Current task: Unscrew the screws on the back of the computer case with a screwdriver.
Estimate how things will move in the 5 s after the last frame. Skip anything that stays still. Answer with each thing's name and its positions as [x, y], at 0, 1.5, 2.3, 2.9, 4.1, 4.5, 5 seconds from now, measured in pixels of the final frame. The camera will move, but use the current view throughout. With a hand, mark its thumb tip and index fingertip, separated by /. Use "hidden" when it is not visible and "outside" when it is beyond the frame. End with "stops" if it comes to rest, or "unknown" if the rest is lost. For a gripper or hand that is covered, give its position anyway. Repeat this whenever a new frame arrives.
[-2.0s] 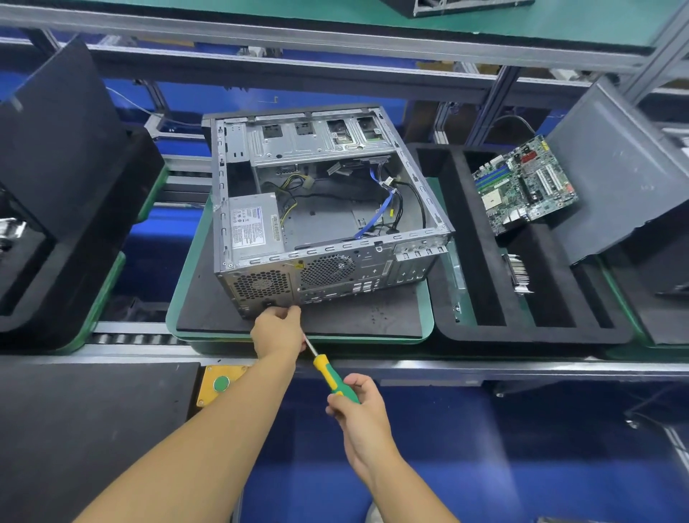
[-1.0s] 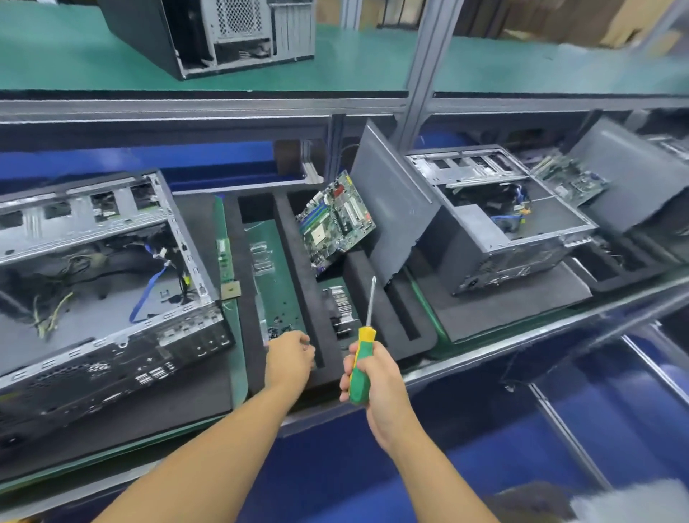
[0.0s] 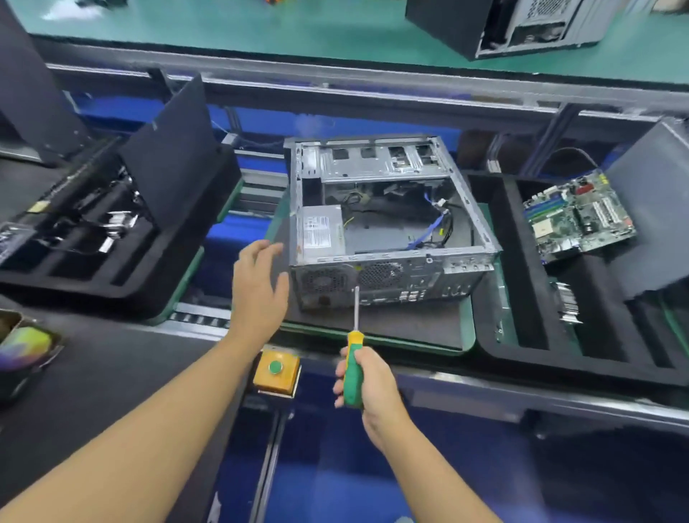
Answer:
green and yellow screwdriver: [355, 348] [312, 348] [309, 350] [312, 350] [308, 350] [310, 352] [306, 364]
left hand: [280, 277]/[278, 246] [290, 271]/[303, 249] [290, 270]/[304, 248] [291, 271]/[303, 249] [308, 316]/[311, 317] [318, 344]/[315, 350] [309, 348]/[310, 347]
right hand: [354, 356]/[340, 357] [313, 353]/[306, 365] [308, 356]/[304, 364] [312, 360]/[303, 361] [304, 355]/[292, 362] [306, 359]/[297, 368] [312, 377]/[290, 383]

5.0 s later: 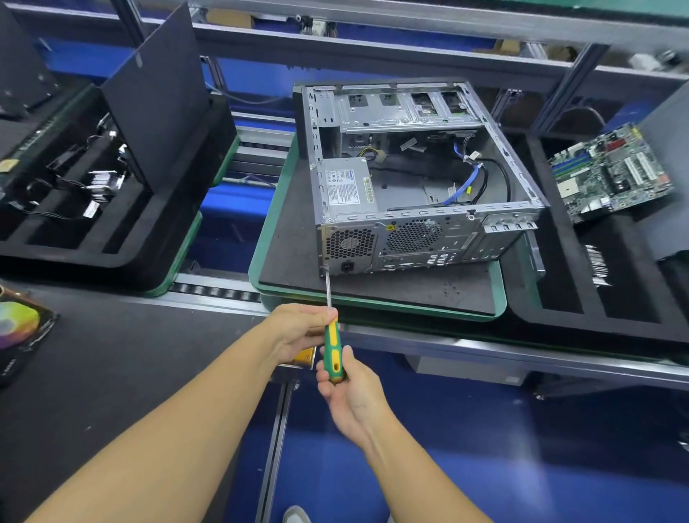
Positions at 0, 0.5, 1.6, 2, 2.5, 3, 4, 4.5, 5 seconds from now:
left hand: [336, 316]/[335, 315] [343, 319]/[347, 328] [345, 324]/[344, 323] [352, 325]/[347, 330] [353, 322]/[350, 328] [356, 318]/[351, 326] [351, 312]/[352, 317] [343, 315]/[344, 310] [340, 296]/[341, 298]
right hand: [340, 346]/[317, 353] [337, 332]/[329, 349] [350, 332]/[332, 345] [332, 343]/[337, 342] [338, 343]/[338, 344] [330, 344]/[331, 343] [337, 346]/[341, 343] [341, 338]/[331, 340] [345, 337]/[332, 338]

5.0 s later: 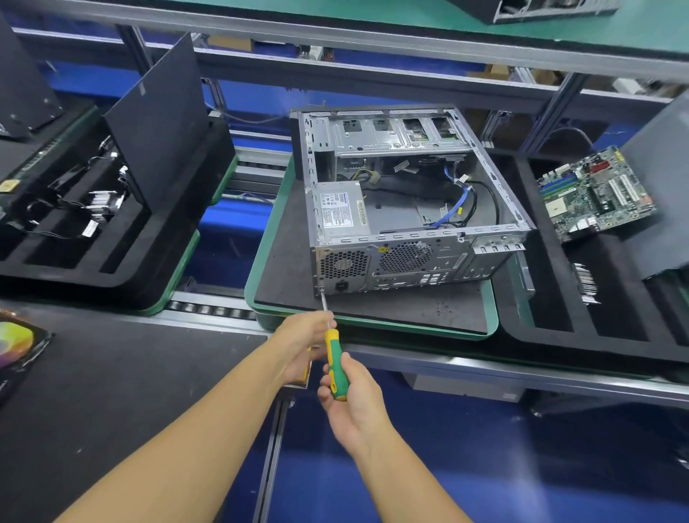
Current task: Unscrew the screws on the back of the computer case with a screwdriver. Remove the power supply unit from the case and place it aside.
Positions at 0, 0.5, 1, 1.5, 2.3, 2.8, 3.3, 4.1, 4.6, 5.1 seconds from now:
green and yellow screwdriver: [333, 348] [332, 349] [452, 332] [648, 316] [537, 268] [407, 286] [442, 189] [396, 230] hidden hidden
left hand: [334, 316]/[335, 318] [330, 291]/[328, 295] [410, 317]/[412, 322] [560, 310]/[564, 319] [503, 312]/[520, 317] [346, 267]/[361, 261] [373, 213]/[381, 210] [340, 193]/[342, 185] [350, 242]/[338, 178] [337, 258]/[353, 185]
right hand: [340, 356]/[327, 358] [332, 363]/[334, 360] [449, 340]/[439, 338] [652, 327]/[638, 320] [539, 269]/[520, 274] [405, 292]/[396, 296] [437, 203]/[439, 199] [383, 221]/[390, 212] [335, 210]/[340, 188] [350, 216]/[340, 190]

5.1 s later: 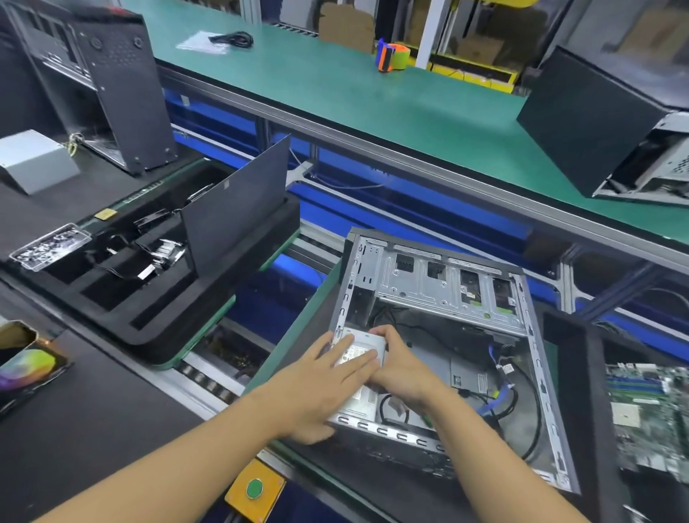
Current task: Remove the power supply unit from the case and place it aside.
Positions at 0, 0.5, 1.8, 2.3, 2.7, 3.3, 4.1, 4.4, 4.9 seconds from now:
grey power supply unit: [355, 372] [355, 373] [353, 364] [353, 359] [357, 351] [385, 355] [408, 353] [419, 350] [426, 318]
left hand: [332, 424]/[375, 354] [332, 446]/[362, 364] [335, 377]/[333, 329] [341, 335]/[328, 310] [342, 337]/[328, 316] [352, 346]/[339, 316] [414, 398]/[384, 320] [426, 389]/[396, 308] [462, 373]/[454, 320]
right hand: [364, 377]/[365, 341] [362, 349]/[368, 334] [354, 411]/[345, 318] [352, 403]/[337, 306] [358, 396]/[347, 300] [388, 393]/[382, 296] [430, 380]/[420, 324] [428, 335]/[442, 352] [436, 279]/[507, 293]

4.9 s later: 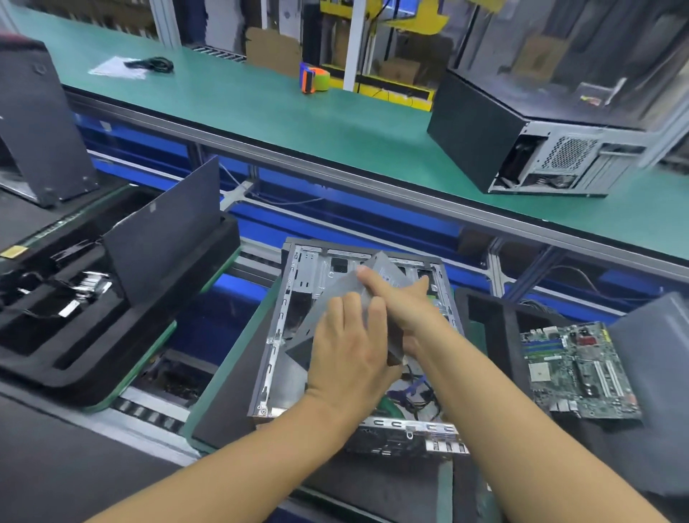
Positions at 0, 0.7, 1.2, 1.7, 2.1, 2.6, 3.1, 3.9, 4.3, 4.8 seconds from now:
grey power supply unit: [350, 307] [427, 246] [487, 231] [573, 296] [545, 326] [542, 308] [657, 357] [628, 335] [606, 321] [545, 323]
small metal bracket: hidden hidden hidden hidden hidden hidden [507, 358] [479, 352] [471, 351] [486, 420]
left hand: [384, 349]/[370, 304] [360, 232]/[402, 267] [442, 223]/[448, 226] [403, 299]/[402, 267] [426, 312]/[425, 321] [424, 255]/[441, 261] [521, 278]/[538, 273] [494, 359]/[491, 349] [475, 379]/[475, 355] [485, 423]/[479, 409]
right hand: [354, 271]/[421, 278] [458, 203]/[490, 182] [526, 199]/[571, 156] [570, 271]/[639, 174] [575, 310]/[627, 211] [539, 286]/[621, 210] [658, 328]/outside [613, 320]/[678, 285] [593, 308]/[661, 283] [539, 310]/[578, 289]

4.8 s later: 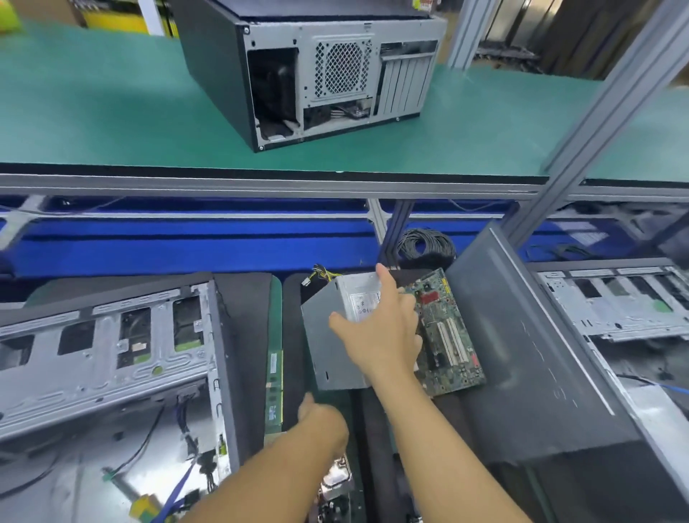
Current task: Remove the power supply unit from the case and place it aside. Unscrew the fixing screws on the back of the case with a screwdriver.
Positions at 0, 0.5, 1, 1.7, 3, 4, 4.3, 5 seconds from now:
green and yellow screwdriver: [144, 507] [144, 507] [144, 507] [144, 507] [143, 509] outside outside outside
grey power supply unit: [347, 329] [329, 330] [327, 331] [326, 325] [320, 351] stops
left hand: [331, 456]/[332, 428] [297, 387]/[295, 351] [304, 353]/[305, 360] [300, 335]/[296, 337] outside outside outside outside
right hand: [335, 314]/[379, 264] [316, 317]/[358, 282] [302, 333]/[341, 306] [303, 332]/[333, 302] outside/[167, 512] outside outside outside

